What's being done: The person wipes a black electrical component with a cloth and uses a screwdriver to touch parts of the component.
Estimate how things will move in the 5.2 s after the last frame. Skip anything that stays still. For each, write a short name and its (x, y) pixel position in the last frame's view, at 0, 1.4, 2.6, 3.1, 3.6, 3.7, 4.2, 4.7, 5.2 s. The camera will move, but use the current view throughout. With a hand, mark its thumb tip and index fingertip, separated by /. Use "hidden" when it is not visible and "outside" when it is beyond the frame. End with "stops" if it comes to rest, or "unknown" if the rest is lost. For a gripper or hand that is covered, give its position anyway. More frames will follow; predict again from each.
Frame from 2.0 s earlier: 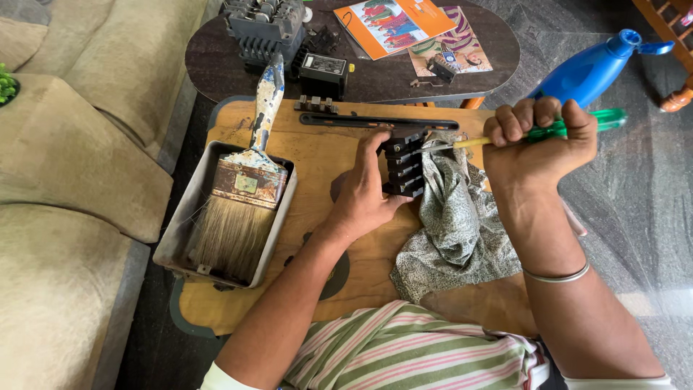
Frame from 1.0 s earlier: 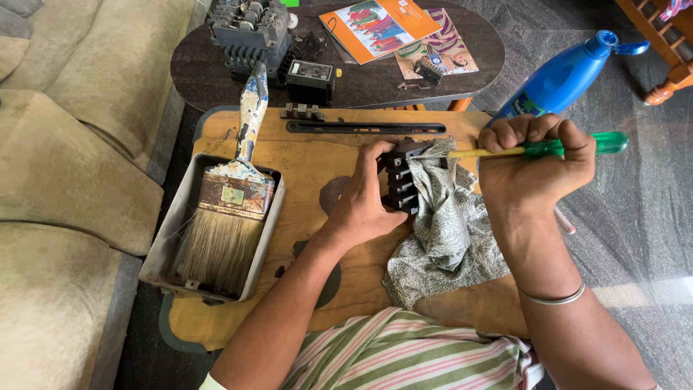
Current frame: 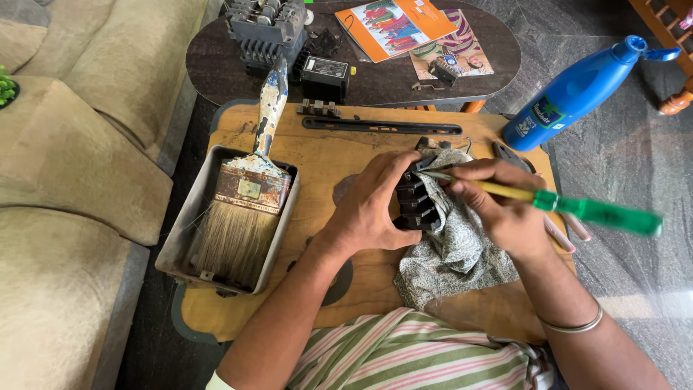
black ribbed electrical component: (416, 197) (430, 204) (421, 202) (420, 210) (427, 207) (427, 207) (424, 210) (413, 206) (412, 208)
green-handled screwdriver: (536, 198) (541, 194) (557, 229) (564, 217) (606, 213) (616, 218) (579, 190) (545, 222) (534, 234)
left hand: (418, 228)/(415, 154) (424, 232)/(433, 168) (422, 235)/(424, 165) (424, 244)/(426, 167) (424, 245)/(424, 168) (424, 245)/(424, 168) (425, 245)/(424, 168) (418, 237)/(414, 163) (418, 237)/(413, 164)
right hand: (460, 181)/(460, 170) (455, 184)/(461, 183) (478, 192)/(476, 191) (492, 201)/(487, 196) (528, 200)/(519, 199) (537, 198)/(528, 196) (505, 185)/(497, 179) (470, 191)/(469, 190) (456, 204)/(461, 202)

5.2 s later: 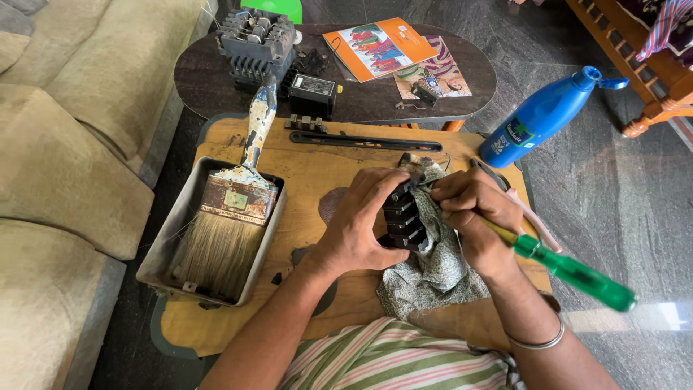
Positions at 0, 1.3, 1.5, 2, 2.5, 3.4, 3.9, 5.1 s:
black ribbed electrical component: (404, 216) (402, 260) (401, 250) (404, 206) (402, 206) (408, 214) (409, 221) (412, 218)
green-handled screwdriver: (520, 243) (546, 265) (542, 243) (556, 255) (523, 254) (526, 242) (535, 222) (538, 264)
grey patterned cloth: (437, 258) (447, 275) (444, 276) (442, 258) (438, 266) (438, 266) stops
left hand: (409, 245)/(406, 173) (378, 290)/(430, 227) (385, 282)/(425, 218) (406, 242)/(402, 167) (408, 235)/(406, 169) (403, 243)/(414, 176) (403, 254)/(414, 181) (407, 251)/(424, 182)
right hand: (446, 213)/(451, 211) (485, 269)/(488, 272) (459, 268)/(469, 260) (471, 247)/(476, 248) (443, 228)/(447, 233) (450, 224)/(452, 228) (471, 231)/(470, 232) (459, 246)/(458, 253)

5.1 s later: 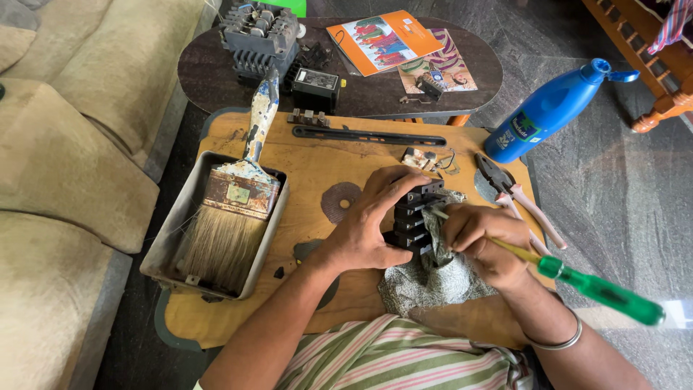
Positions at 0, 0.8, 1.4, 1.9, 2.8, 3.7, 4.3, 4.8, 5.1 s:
black ribbed electrical component: (415, 216) (410, 211) (416, 203) (415, 206) (404, 187) (412, 200) (410, 213) (411, 221) (415, 224)
green-handled screwdriver: (541, 262) (531, 234) (548, 233) (536, 195) (568, 226) (540, 232) (544, 230) (525, 272) (547, 252)
left hand: (409, 249)/(426, 180) (408, 237)/(422, 174) (416, 233)/(420, 169) (418, 239)/(425, 173) (406, 223)/(392, 153) (414, 232)/(413, 167) (410, 248)/(418, 176) (405, 258)/(423, 182) (407, 259)/(421, 182)
right hand: (461, 244)/(461, 251) (463, 232)/(459, 230) (481, 220)/(481, 214) (470, 221)/(474, 219) (506, 234)/(504, 232) (466, 231)/(462, 233) (475, 239)/(474, 239) (458, 264)/(462, 260) (473, 258)/(474, 257)

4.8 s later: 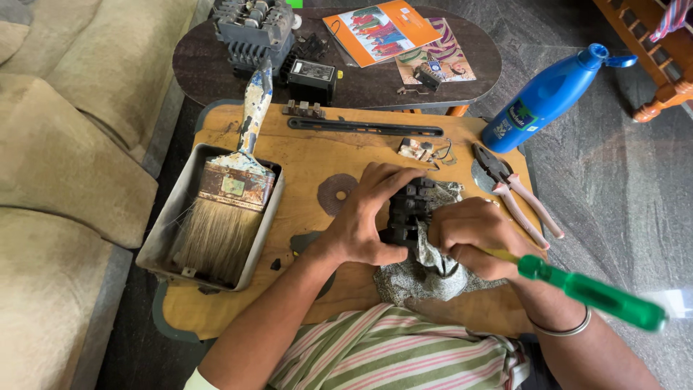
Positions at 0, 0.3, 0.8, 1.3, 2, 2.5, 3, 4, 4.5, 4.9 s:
black ribbed electrical component: (409, 213) (413, 216) (407, 205) (410, 208) (410, 205) (399, 174) (407, 180) stops
green-handled screwdriver: (523, 263) (545, 244) (536, 251) (544, 211) (541, 209) (537, 270) (525, 258) (522, 248) (532, 240) (529, 257)
left hand: (402, 250)/(421, 174) (404, 251)/(419, 173) (405, 238)/(418, 170) (406, 242)/(421, 173) (401, 248)/(419, 168) (405, 202)/(387, 134) (409, 213)/(403, 154) (422, 212)/(406, 149) (425, 211)/(409, 152) (428, 210)/(407, 149)
right hand: (455, 256)/(460, 252) (471, 250)/(472, 249) (455, 244)/(456, 248) (476, 234)/(480, 234) (475, 236)/(481, 239) (458, 245)/(460, 251) (448, 244)/(451, 250) (445, 234)/(455, 243) (457, 229)/(459, 235) (464, 229)/(462, 233)

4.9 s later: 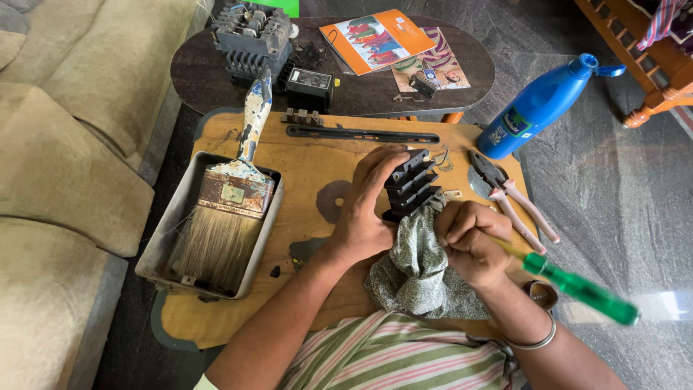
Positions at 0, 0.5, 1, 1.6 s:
black ribbed electrical component: (410, 185) (413, 187) (423, 195) (415, 193)
green-handled screwdriver: (526, 260) (538, 242) (537, 221) (529, 223)
left hand: (426, 215)/(406, 156) (422, 217)/(409, 162) (412, 211)/(439, 187) (409, 211)/(426, 176)

